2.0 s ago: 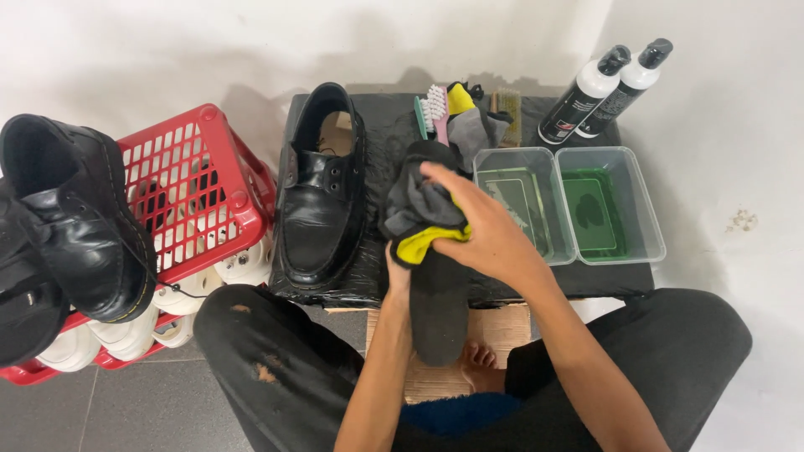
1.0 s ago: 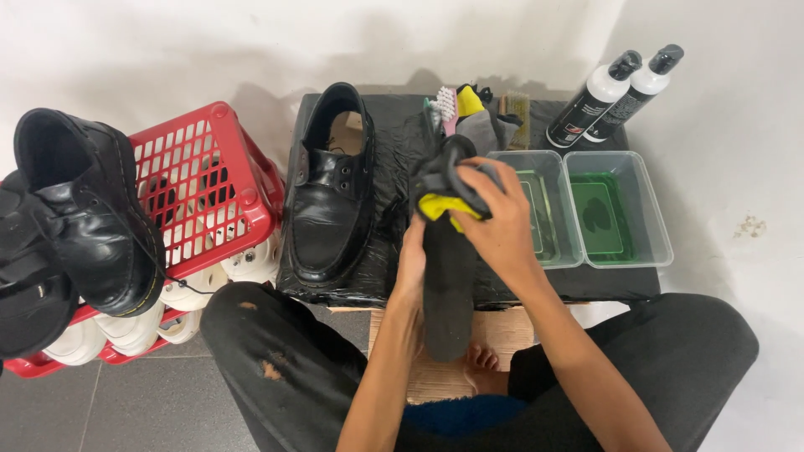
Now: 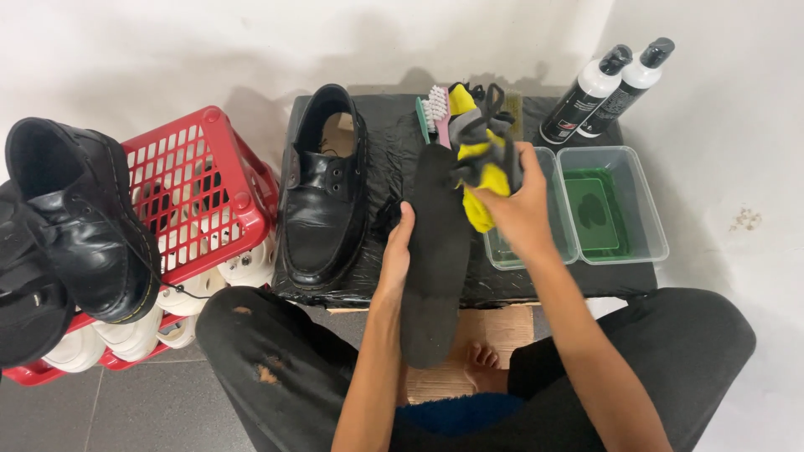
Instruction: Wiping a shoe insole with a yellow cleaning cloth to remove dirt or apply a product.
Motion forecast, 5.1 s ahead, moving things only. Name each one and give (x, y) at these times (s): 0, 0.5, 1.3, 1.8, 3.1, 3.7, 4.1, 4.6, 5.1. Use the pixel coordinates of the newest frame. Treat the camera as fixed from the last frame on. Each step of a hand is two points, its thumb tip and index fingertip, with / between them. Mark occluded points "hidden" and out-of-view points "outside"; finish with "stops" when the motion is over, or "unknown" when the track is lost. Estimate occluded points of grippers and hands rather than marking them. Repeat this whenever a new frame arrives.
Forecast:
black shoe insole: (436, 255) (438, 252) (429, 242) (431, 250) (446, 264) (414, 247) (447, 239) (445, 237) (448, 250)
yellow and gray cleaning cloth: (486, 166) (468, 181) (501, 167) (423, 221) (449, 189) (425, 236) (447, 193) (421, 217) (468, 181)
left hand: (410, 200)/(441, 210) (406, 201)/(438, 212) (395, 192)/(428, 202) (393, 202)/(418, 186) (403, 184)/(438, 175) (367, 184)/(381, 178) (414, 195)/(427, 191) (413, 185)/(446, 188) (419, 203)/(435, 188)
right hand: (469, 180)/(491, 156) (456, 219)/(491, 132) (479, 180)/(515, 122) (428, 243)/(416, 207) (441, 207)/(446, 158) (419, 247)/(412, 207) (447, 202)/(449, 162) (429, 237)/(412, 191) (455, 201)/(477, 158)

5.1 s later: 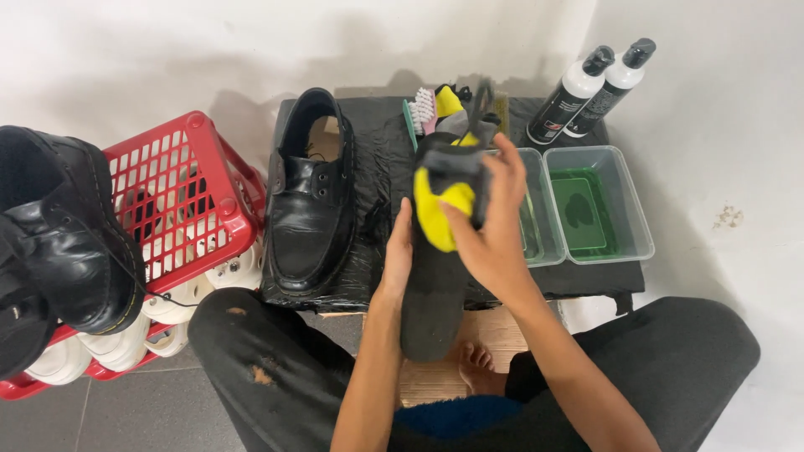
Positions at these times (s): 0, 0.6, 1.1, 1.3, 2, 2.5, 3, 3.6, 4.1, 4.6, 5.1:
black shoe insole: (437, 254) (430, 250) (441, 254) (433, 254) (427, 264) (437, 258) (425, 256) (439, 270) (437, 270) (438, 265) (434, 253)
yellow and gray cleaning cloth: (452, 186) (426, 211) (422, 210) (426, 222) (411, 232) (457, 191) (422, 232) (425, 218) (427, 225) (433, 210) (425, 233)
left hand: (407, 207)/(423, 192) (402, 203)/(414, 190) (400, 209)/(418, 201) (398, 215)/(416, 207) (390, 233)/(407, 226) (405, 210)/(435, 208) (394, 215)/(418, 207) (409, 225)/(412, 203) (405, 219)/(411, 200) (406, 217)/(410, 200) (399, 209)/(411, 200)
right hand: (440, 207)/(460, 163) (430, 257)/(436, 195) (417, 233)/(405, 206) (415, 284)/(404, 208) (400, 267)/(407, 216) (433, 213)/(455, 160) (420, 291)/(396, 215) (417, 238)/(412, 187) (439, 268)/(408, 198) (434, 234)/(426, 179) (428, 259)/(417, 209)

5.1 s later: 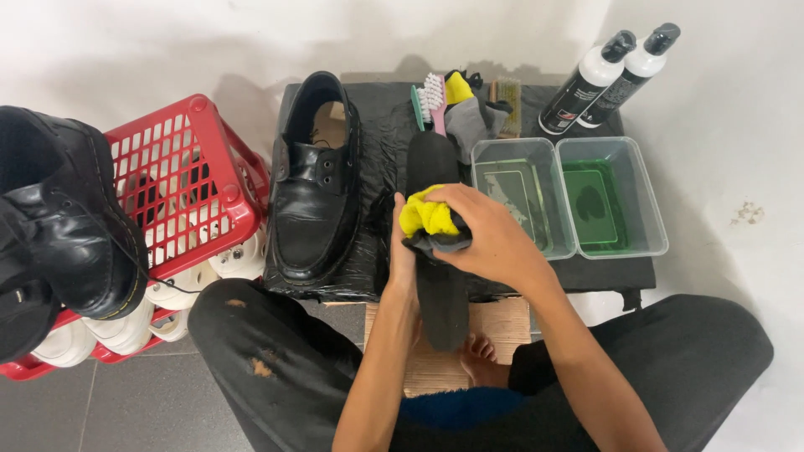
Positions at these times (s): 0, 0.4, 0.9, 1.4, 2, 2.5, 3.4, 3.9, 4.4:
black shoe insole: (438, 242) (445, 235) (456, 244) (446, 245) (448, 261) (443, 250) (452, 267) (425, 232) (439, 230)
yellow and gray cleaning cloth: (431, 221) (440, 195) (449, 183) (431, 227) (458, 199) (437, 208) (449, 199) (415, 226) (426, 199)
left hand: (404, 196)/(416, 187) (404, 189)/(435, 181) (414, 194)/(435, 188) (409, 198)/(426, 191) (412, 223)/(413, 204) (390, 208)/(396, 195) (416, 212)/(432, 201) (401, 180)/(428, 170) (400, 187)/(418, 177)
right hand: (433, 248)/(423, 197) (435, 222)/(428, 167) (447, 198)/(439, 158) (439, 250)/(415, 219) (452, 207)/(447, 173) (431, 218)/(425, 187) (440, 202)/(432, 176) (419, 270)/(390, 211) (429, 227)/(406, 185)

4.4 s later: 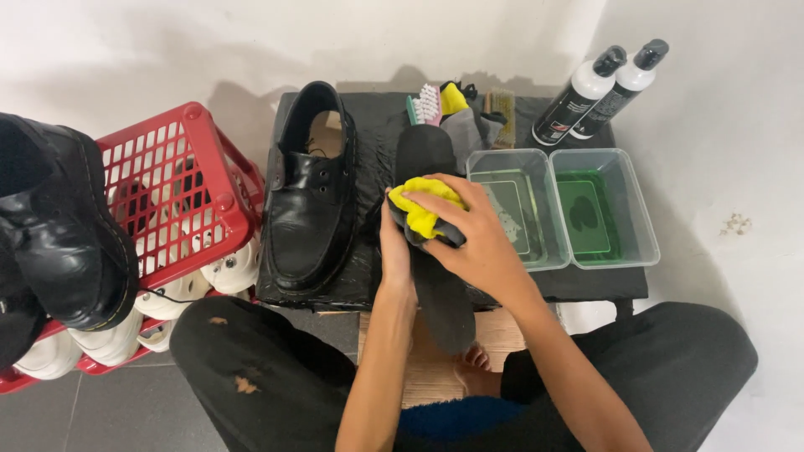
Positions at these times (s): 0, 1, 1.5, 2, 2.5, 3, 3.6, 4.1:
black shoe insole: (436, 240) (429, 222) (441, 210) (446, 192) (449, 211) (439, 211) stops
yellow and gray cleaning cloth: (425, 210) (425, 193) (438, 177) (446, 164) (457, 134) (440, 158) (442, 179) (433, 170)
left hand: (398, 197)/(415, 187) (385, 181)/(394, 161) (404, 175)/(412, 156) (421, 166)/(432, 146) (400, 167)/(419, 156) (396, 162)/(417, 151) (403, 159)/(443, 152) (404, 150)/(442, 148)
right hand: (427, 237)/(405, 195) (430, 219)/(404, 173) (438, 208)/(421, 154) (446, 196)/(418, 154) (447, 170)/(431, 119) (437, 186)/(421, 142) (441, 229)/(418, 162) (430, 209)/(418, 146)

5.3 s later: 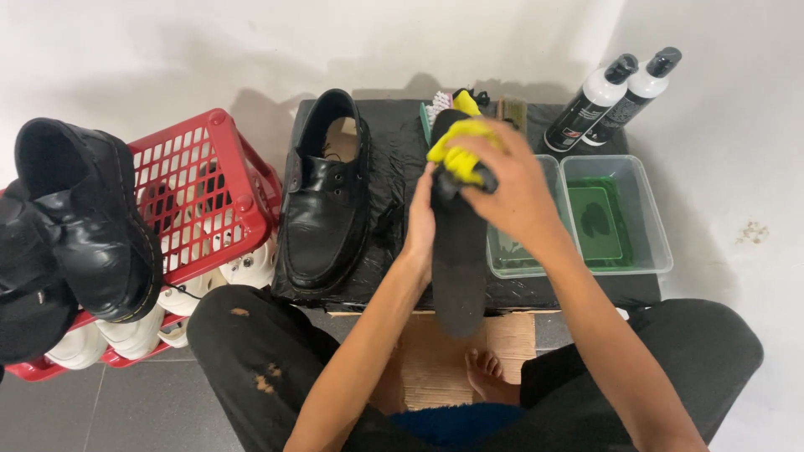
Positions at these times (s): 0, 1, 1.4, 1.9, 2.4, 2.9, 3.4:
black shoe insole: (459, 225) (452, 225) (444, 233) (453, 230) (471, 232) (458, 227) (454, 220)
yellow and gray cleaning cloth: (464, 156) (464, 151) (440, 200) (450, 173) (472, 159) (471, 172) (462, 186)
left hand: (426, 168)/(452, 167) (421, 162)/(439, 158) (414, 167)/(436, 166) (416, 165)/(440, 164) (431, 169)/(463, 175) (425, 160)/(460, 164) (417, 150)/(440, 168)
right hand: (464, 184)/(449, 142) (461, 181)/(451, 141) (447, 226)/(425, 190) (461, 194)/(440, 161) (475, 165)/(455, 154) (477, 188)/(454, 167) (467, 203)/(448, 183)

